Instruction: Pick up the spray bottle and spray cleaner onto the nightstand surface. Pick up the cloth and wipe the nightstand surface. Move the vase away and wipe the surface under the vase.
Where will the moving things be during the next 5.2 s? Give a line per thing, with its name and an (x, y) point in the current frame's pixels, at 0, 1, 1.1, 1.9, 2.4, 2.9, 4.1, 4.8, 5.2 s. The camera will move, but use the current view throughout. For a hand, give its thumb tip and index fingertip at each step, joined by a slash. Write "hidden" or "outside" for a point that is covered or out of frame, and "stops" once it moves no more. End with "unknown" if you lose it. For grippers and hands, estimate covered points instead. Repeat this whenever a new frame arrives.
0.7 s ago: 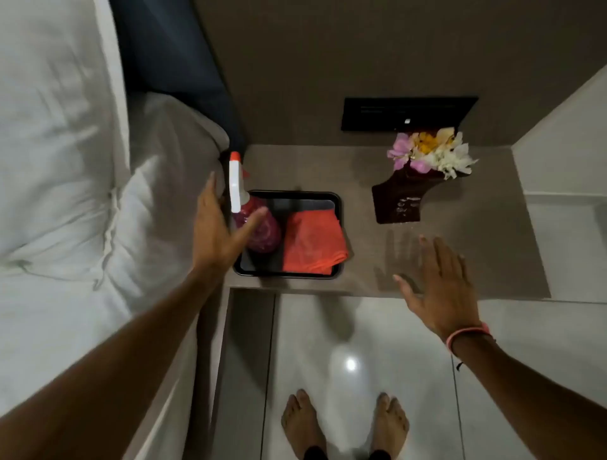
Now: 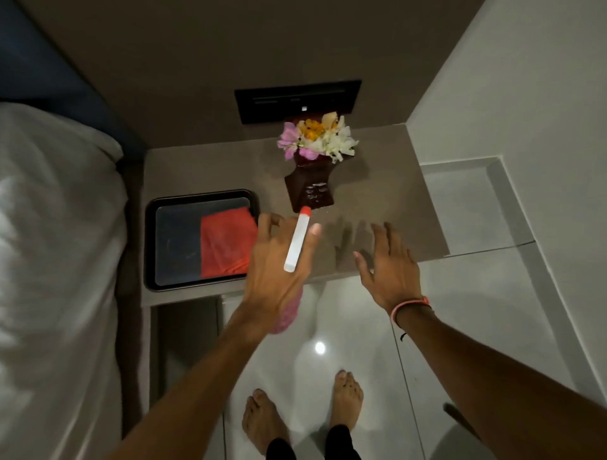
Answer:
pink spray bottle with white trigger head: (288, 289) (291, 319) (281, 317) (146, 225) stops
folded red cloth: (228, 243) (228, 243) (228, 243) (228, 243) (222, 242) (221, 248) (344, 262) (340, 253) (344, 230)
left hand: (319, 226)/(316, 222) (312, 242)/(304, 255) (299, 243)/(291, 252) (123, 178)/(129, 190) (152, 257)/(96, 219) (171, 293)/(124, 255) (328, 258)/(318, 272) (320, 229)/(301, 226) (340, 166)/(337, 124)
right hand: (357, 253)/(373, 229) (370, 267)/(391, 227) (363, 269)/(386, 227) (277, 263)/(297, 236) (226, 247)/(251, 225) (220, 246)/(249, 231) (364, 244)/(343, 252) (341, 251)/(331, 250) (338, 229)/(341, 225)

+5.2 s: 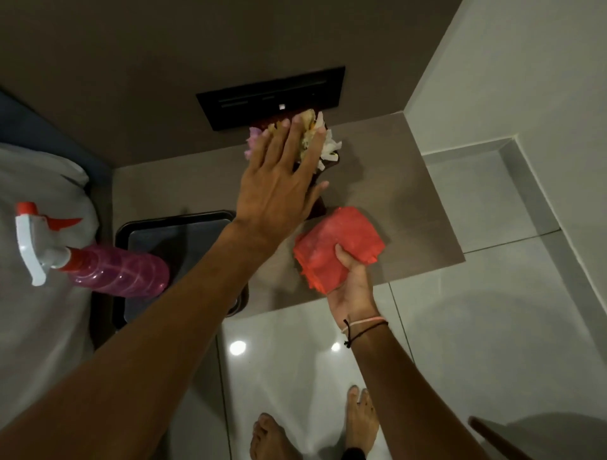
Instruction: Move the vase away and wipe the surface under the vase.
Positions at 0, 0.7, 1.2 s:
folded red cloth: (338, 248) (293, 194) (318, 184)
left hand: (323, 177)/(315, 126) (296, 110)/(301, 74) (295, 112)/(304, 75)
right hand: (331, 248)/(336, 240) (282, 223)/(281, 182) (309, 212)/(310, 168)

